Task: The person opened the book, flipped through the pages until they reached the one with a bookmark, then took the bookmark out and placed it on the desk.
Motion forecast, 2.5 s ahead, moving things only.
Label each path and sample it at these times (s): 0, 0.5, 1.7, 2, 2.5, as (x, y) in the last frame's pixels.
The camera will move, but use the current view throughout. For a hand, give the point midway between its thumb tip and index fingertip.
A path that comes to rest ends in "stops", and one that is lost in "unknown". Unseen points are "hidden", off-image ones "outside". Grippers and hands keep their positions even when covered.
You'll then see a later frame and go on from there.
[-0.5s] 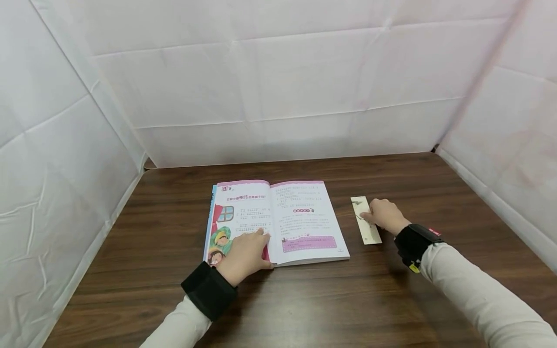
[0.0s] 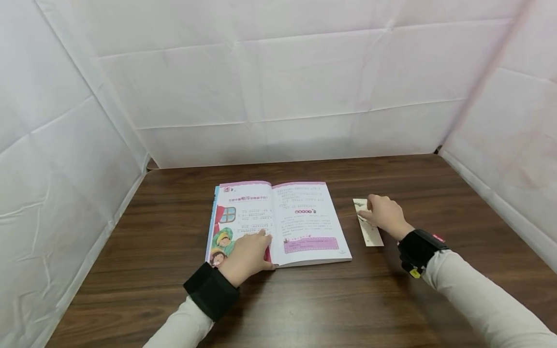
left hand: (277, 250) (277, 254) (292, 254) (292, 255) (282, 249)
right hand: (361, 213) (322, 243) (333, 230) (331, 236) (332, 208)

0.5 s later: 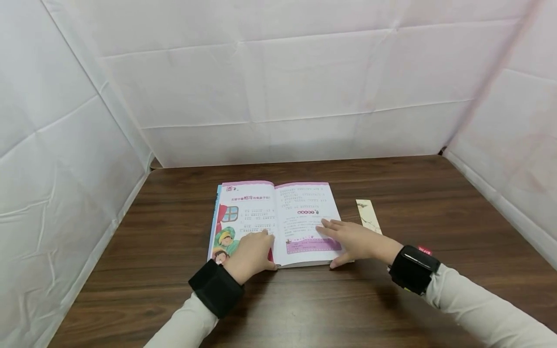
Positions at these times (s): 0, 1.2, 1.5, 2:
left hand: (279, 254) (294, 254) (294, 255) (284, 250)
right hand: (325, 243) (335, 231) (334, 236) (335, 208)

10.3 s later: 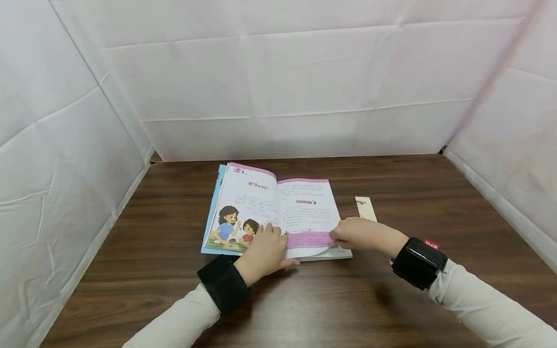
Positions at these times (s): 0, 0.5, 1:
left hand: (293, 247) (305, 247) (298, 233)
right hand: (339, 241) (334, 224) (336, 205)

